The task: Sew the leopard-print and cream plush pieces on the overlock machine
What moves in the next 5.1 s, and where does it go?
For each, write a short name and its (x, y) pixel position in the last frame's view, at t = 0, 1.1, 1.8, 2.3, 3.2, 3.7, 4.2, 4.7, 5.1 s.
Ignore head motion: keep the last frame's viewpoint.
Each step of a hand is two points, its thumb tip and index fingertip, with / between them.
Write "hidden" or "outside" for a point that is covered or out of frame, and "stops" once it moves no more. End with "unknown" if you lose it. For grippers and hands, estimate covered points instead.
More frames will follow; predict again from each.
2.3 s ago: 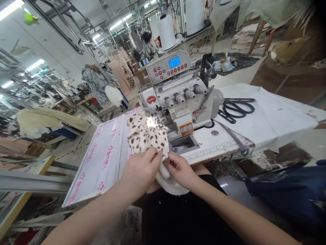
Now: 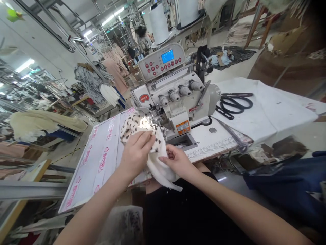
leopard-print and cream plush piece: (150, 142) (146, 140) (146, 142) (135, 149) (142, 153) (142, 153) (142, 150) (133, 163) (126, 169)
left hand: (147, 144)/(155, 139) (150, 148)/(157, 139) (136, 143)/(145, 138) (145, 187)/(146, 174) (155, 155)/(158, 153) (149, 134)/(152, 131) (162, 192)/(162, 178) (154, 201)/(161, 192) (145, 221)/(154, 211)
right hand: (160, 158)/(162, 156) (160, 156)/(167, 160) (160, 154)/(159, 148) (136, 172)/(135, 172) (162, 169)/(176, 176) (162, 160)/(177, 165) (170, 190)/(166, 188) (169, 213)/(159, 220) (160, 218)/(155, 222)

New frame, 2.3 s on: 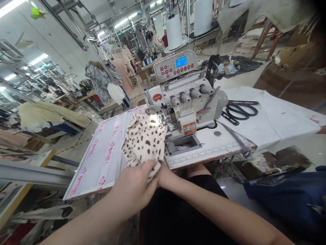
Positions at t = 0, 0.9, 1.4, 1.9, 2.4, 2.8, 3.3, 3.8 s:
leopard-print and cream plush piece: (145, 143) (152, 147) (151, 148) (151, 144) (145, 154) (140, 157) (133, 161) (128, 161)
left hand: (154, 177)/(155, 166) (164, 148)/(167, 148) (158, 131)/(161, 129) (169, 184)/(170, 170) (163, 189)/(171, 182) (156, 204)/(165, 196) (156, 209)/(152, 199) (147, 205)/(151, 201)
right hand: (144, 165)/(143, 165) (170, 163)/(182, 171) (170, 156)/(183, 161) (176, 183)/(172, 182) (176, 202)/(167, 206) (170, 202)/(166, 205) (159, 195)/(158, 199) (155, 194)/(157, 197)

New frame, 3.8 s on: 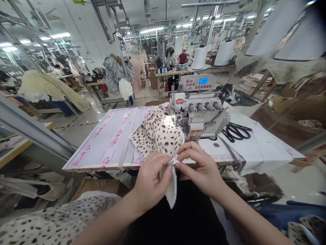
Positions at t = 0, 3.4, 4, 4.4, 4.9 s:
leopard-print and cream plush piece: (160, 136) (161, 123) (160, 119) stops
right hand: (178, 162)/(179, 164) (187, 142)/(181, 143) (184, 134)/(179, 132) (183, 135)/(180, 132) (184, 135)/(178, 137)

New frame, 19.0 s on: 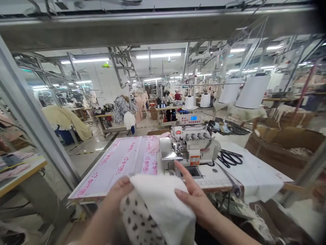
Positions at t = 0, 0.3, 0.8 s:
leopard-print and cream plush piece: (158, 210) (157, 190) (164, 184)
left hand: (135, 184)/(138, 181) (155, 144)/(156, 144) (174, 162)/(176, 156)
right hand: (179, 190)/(176, 164) (182, 167)/(178, 157) (179, 173)/(176, 163)

